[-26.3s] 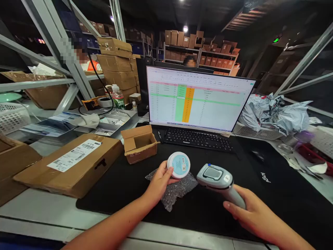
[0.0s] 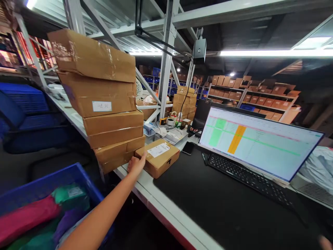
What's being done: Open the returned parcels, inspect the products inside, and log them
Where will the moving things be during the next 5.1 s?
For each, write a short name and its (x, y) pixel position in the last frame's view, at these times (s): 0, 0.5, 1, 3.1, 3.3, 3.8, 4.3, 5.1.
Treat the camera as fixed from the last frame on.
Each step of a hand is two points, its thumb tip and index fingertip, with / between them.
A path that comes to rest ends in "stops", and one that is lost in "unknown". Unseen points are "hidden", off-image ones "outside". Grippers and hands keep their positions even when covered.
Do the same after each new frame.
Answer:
gray barcode scanner: hidden hidden (261, 210) hidden hidden outside outside hidden
flat cardboard parcel with shipping label: (158, 156) (163, 156) (185, 174) (215, 190) (216, 188) (216, 187) (203, 196) (204, 206)
black utility knife: hidden hidden hidden (327, 201) (317, 204) (235, 202) (294, 216) (202, 201)
left hand: (145, 151)/(138, 157) (160, 156)/(145, 148) (182, 180)/(164, 167) (218, 187)/(212, 183) (221, 184)/(213, 180) (225, 191)/(214, 188) (193, 191)/(201, 187) (190, 210)/(191, 195)

